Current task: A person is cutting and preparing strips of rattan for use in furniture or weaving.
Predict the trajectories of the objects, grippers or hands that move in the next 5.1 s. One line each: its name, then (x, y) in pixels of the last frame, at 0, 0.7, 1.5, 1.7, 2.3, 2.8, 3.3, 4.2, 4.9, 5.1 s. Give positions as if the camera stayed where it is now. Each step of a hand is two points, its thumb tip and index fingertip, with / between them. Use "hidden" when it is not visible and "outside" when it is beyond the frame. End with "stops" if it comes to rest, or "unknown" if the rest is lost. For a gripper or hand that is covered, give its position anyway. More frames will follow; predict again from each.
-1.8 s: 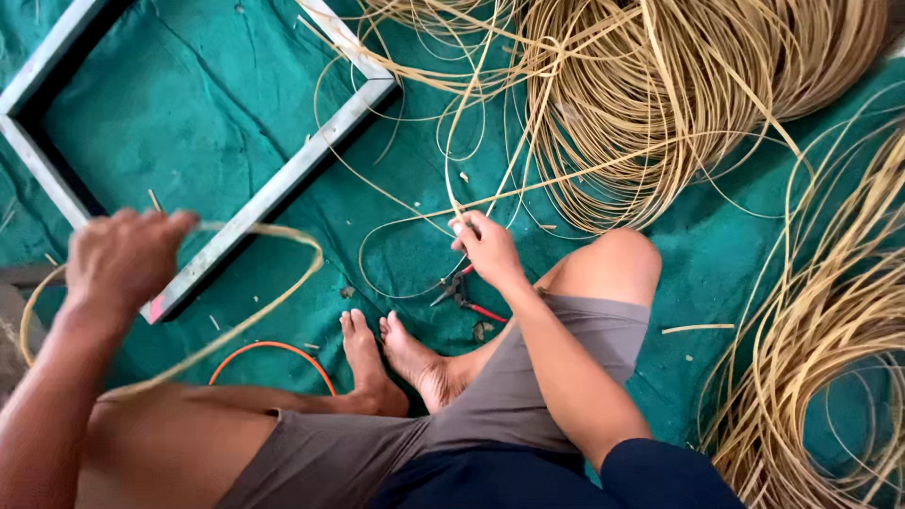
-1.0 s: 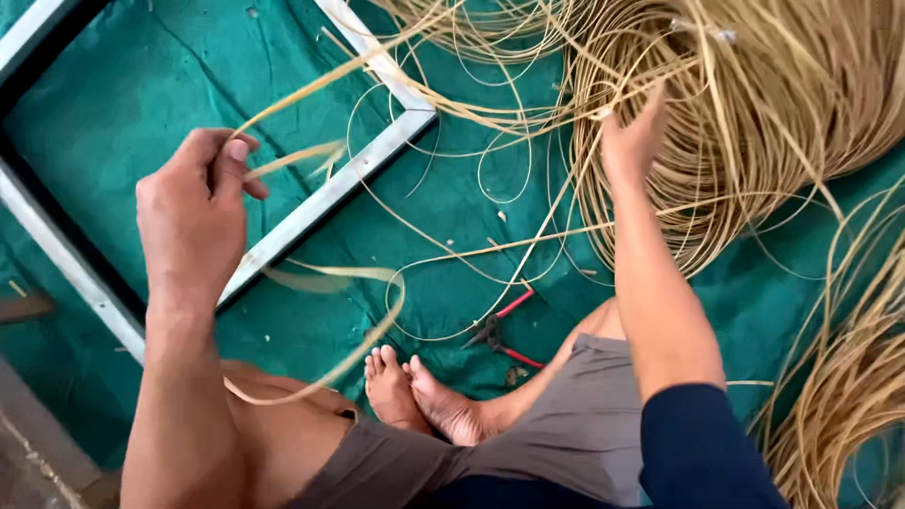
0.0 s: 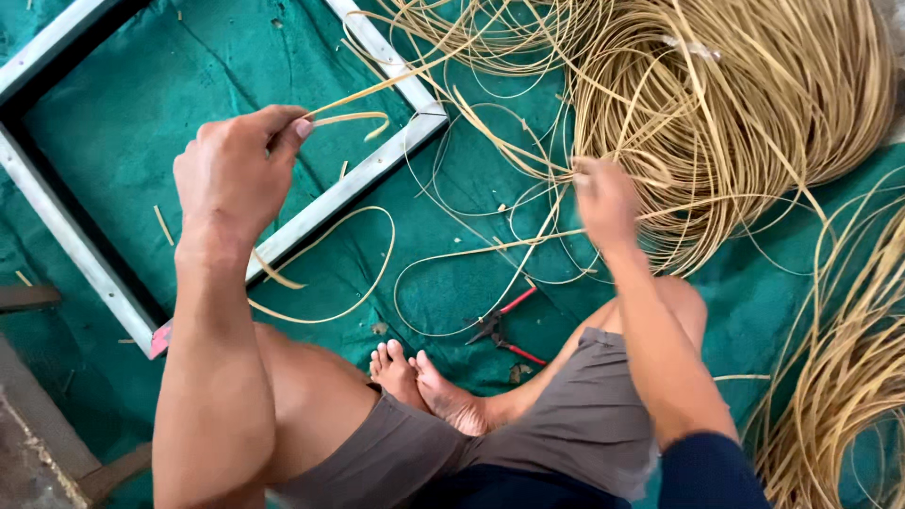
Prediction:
single rattan strip: (361, 95) (383, 113) (500, 229) (506, 233) (502, 214) (549, 282) (546, 243) (529, 187) (546, 171) (423, 61)
bunch of long rattan strips: (559, 173) (519, 229) (551, 231) (550, 231) (571, 279) (581, 255) (590, 226) (582, 240) (587, 281) (531, 221)
left hand: (294, 125)/(304, 121) (315, 141)/(340, 117) (489, 229)/(488, 231) (481, 225)/(478, 228) (438, 203)/(450, 194) (531, 283)/(530, 285) (521, 267)/(520, 273) (498, 169)/(497, 161) (545, 181)/(532, 189) (358, 59)/(359, 73)
right hand: (575, 175)/(569, 160) (532, 240)/(531, 239) (580, 230)/(581, 225) (580, 215)/(576, 221) (633, 277)/(633, 275) (600, 259)/(603, 255) (618, 206)/(621, 205) (597, 267)/(601, 262) (489, 286)/(539, 209) (586, 286)/(569, 269)

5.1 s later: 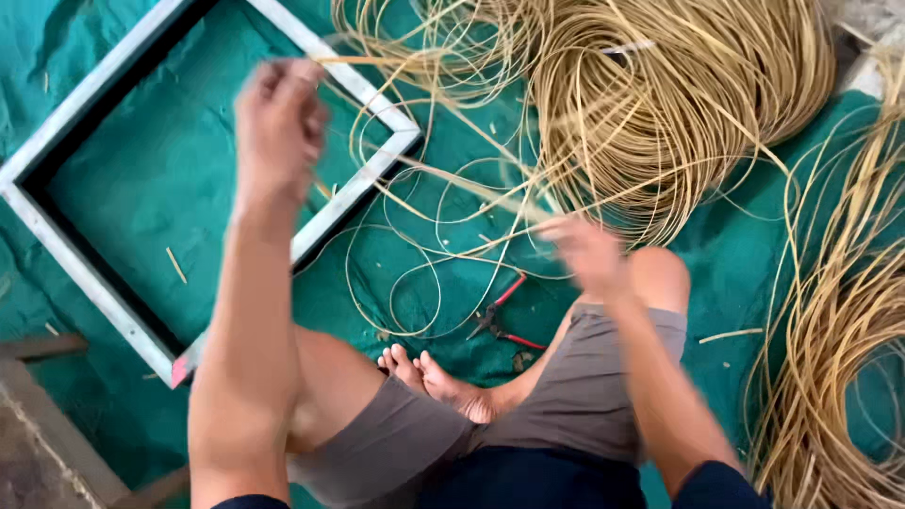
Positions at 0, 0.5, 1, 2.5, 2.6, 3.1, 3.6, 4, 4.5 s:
single rattan strip: (368, 61) (355, 169) (338, 34) (482, 156) (479, 155) (481, 209) (367, 138) (449, 213) (461, 285)
bunch of long rattan strips: (502, 201) (561, 217) (536, 174) (622, 197) (610, 205) (511, 233) (536, 234) (474, 220) (511, 255)
left hand: (313, 65)/(317, 78) (285, 43)/(300, 55) (249, 45)/(261, 61) (387, 125)/(390, 130) (410, 137)/(411, 142) (418, 226)/(419, 239) (312, 169)/(317, 172) (382, 237)/(393, 245) (364, 336)/(375, 334)
right hand: (563, 253)/(543, 239) (642, 265)/(636, 258) (527, 264)/(520, 246) (751, 147)/(747, 160) (681, 170)/(679, 177) (545, 122)/(543, 137) (796, 84)/(785, 113) (478, 142)/(461, 142) (665, 139)/(669, 133)

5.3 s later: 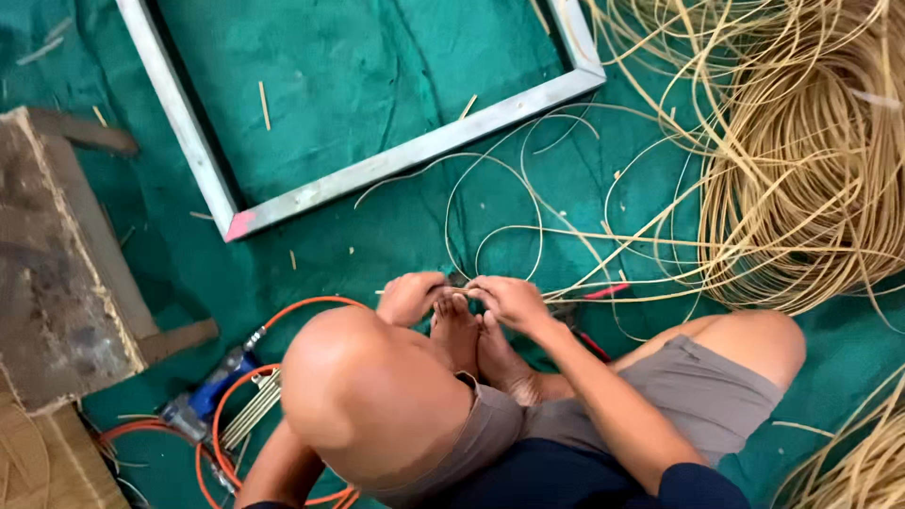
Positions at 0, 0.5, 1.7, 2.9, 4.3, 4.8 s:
rectangular metal frame: (361, 64) (361, 64) (361, 64) (361, 64) (361, 64) outside
single rattan strip: (566, 290) (557, 299) (576, 304) (482, 197) (510, 115) (537, 5)
bunch of long rattan strips: (608, 286) (601, 303) (590, 313) (528, 310) stops
left hand: (448, 293)/(444, 293) (440, 297)/(443, 293) (445, 302)/(449, 296) (282, 256)/(291, 248) (322, 260)/(303, 241) (411, 218)/(395, 212)
right hand: (472, 294)/(469, 294) (480, 294)/(479, 294) (470, 307)/(463, 305) (780, 110)/(766, 117) (488, 164)/(496, 146) (522, 55)/(520, 29)

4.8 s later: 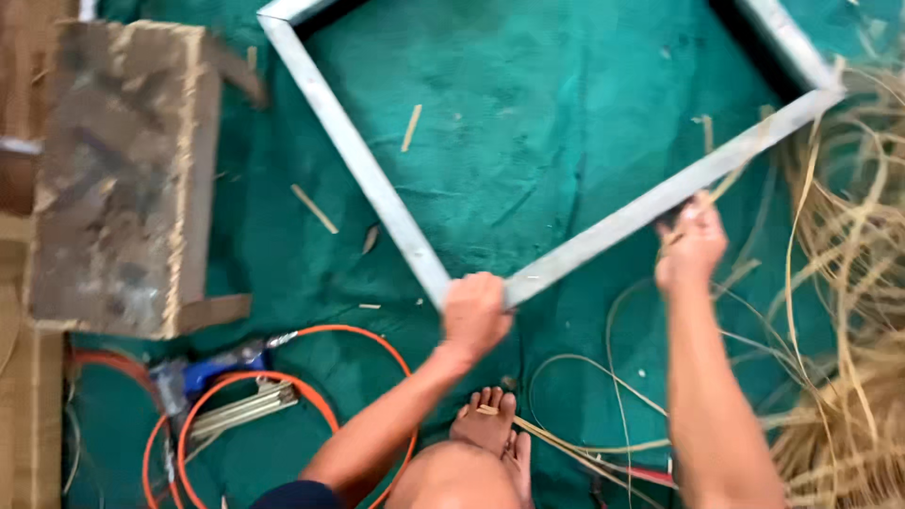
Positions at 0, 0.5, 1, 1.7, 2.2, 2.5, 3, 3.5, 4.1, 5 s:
rectangular metal frame: (544, 85) (514, 117) (550, 116) (535, 178) (535, 178) (541, 192) (544, 201) (548, 209) (535, 210) (535, 203)
single rattan strip: (728, 181) (601, 219) (590, 249) (466, 286) (387, 312) (389, 287) (496, 272) (505, 293) (414, 307) (476, 279)
left hand: (505, 313)/(496, 301) (503, 279)/(503, 257) (425, 232)/(430, 208) (486, 288)/(497, 273) (372, 299)/(364, 285) (403, 322)/(370, 289) (428, 346)/(356, 308) (419, 333)/(383, 288) (403, 321)/(369, 276) (372, 286)/(365, 284)
right hand: (686, 214)/(697, 191) (583, 280)/(592, 272) (608, 286)/(641, 276) (525, 296)/(526, 294) (400, 321)/(409, 327) (411, 305)/(432, 313) (380, 321)/(396, 320) (420, 330)/(397, 310) (424, 303)/(426, 307) (364, 290)/(374, 293)

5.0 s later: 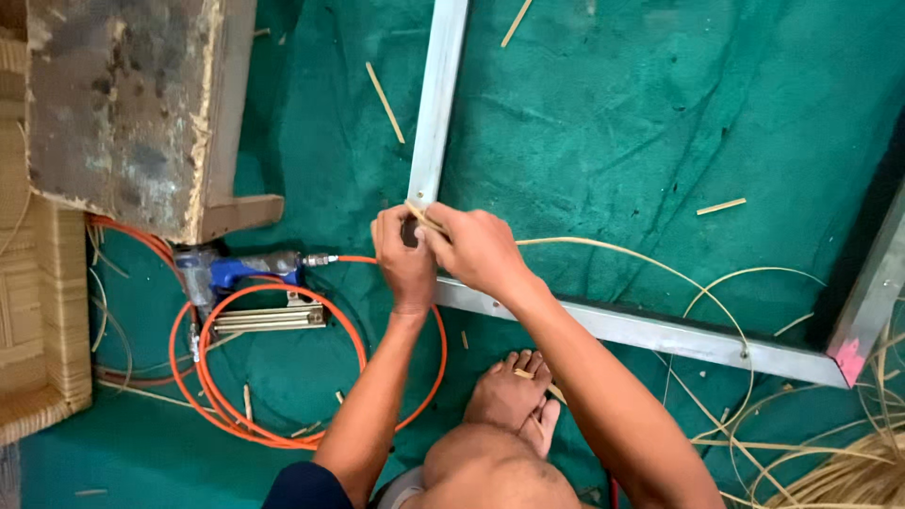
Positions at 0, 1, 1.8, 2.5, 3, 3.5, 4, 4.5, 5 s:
rectangular metal frame: (665, 163) (665, 163) (665, 163) (665, 163) (665, 163) (665, 163) (665, 163) (665, 159) (631, 148)
single rattan strip: (559, 240) (486, 224) (583, 263) (618, 242) (639, 245) (637, 239) (628, 241) (606, 255) (555, 222)
left hand: (425, 216)/(418, 214) (417, 217)/(406, 218) (397, 212)/(393, 218) (390, 204)/(386, 207) (383, 194)/(377, 198) (382, 193)/(380, 197) (381, 190)/(381, 193) (476, 222)/(467, 216) (754, 326)/(745, 323)
right hand: (422, 230)/(432, 234) (515, 243)/(509, 238) (748, 324)/(741, 322) (832, 290)/(832, 294) outside outside (838, 308)/(890, 300) (829, 361)/(904, 338) (782, 344)/(855, 326)

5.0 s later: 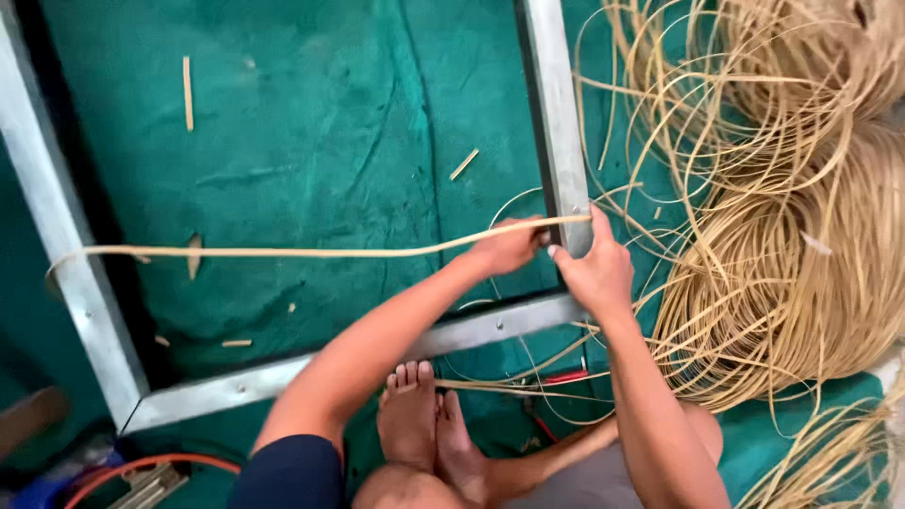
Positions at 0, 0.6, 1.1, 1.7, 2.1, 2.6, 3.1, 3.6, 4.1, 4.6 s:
rectangular metal frame: (311, 177) (326, 160) (322, 189) stops
single rattan strip: (346, 253) (344, 243) (400, 260) (348, 263) (366, 246) (377, 231) (354, 245) (370, 254) (384, 253) (355, 256)
left hand: (543, 243)/(539, 244) (627, 229)/(620, 234) (363, 276)/(367, 272) (86, 318)/(89, 311) (89, 322)/(92, 320) (152, 338)/(152, 327) (154, 310)/(162, 313) (90, 319)/(74, 324) (90, 325)/(83, 334) (85, 317)/(73, 324)
right hand: (552, 250)/(588, 208) (562, 224)/(566, 204) (567, 229)/(564, 222) (562, 215)/(561, 202) (564, 217)/(564, 205) (562, 215)/(563, 204) (566, 216)/(565, 204) (568, 227)/(566, 210) (580, 215)/(567, 212) (579, 220)/(573, 216)

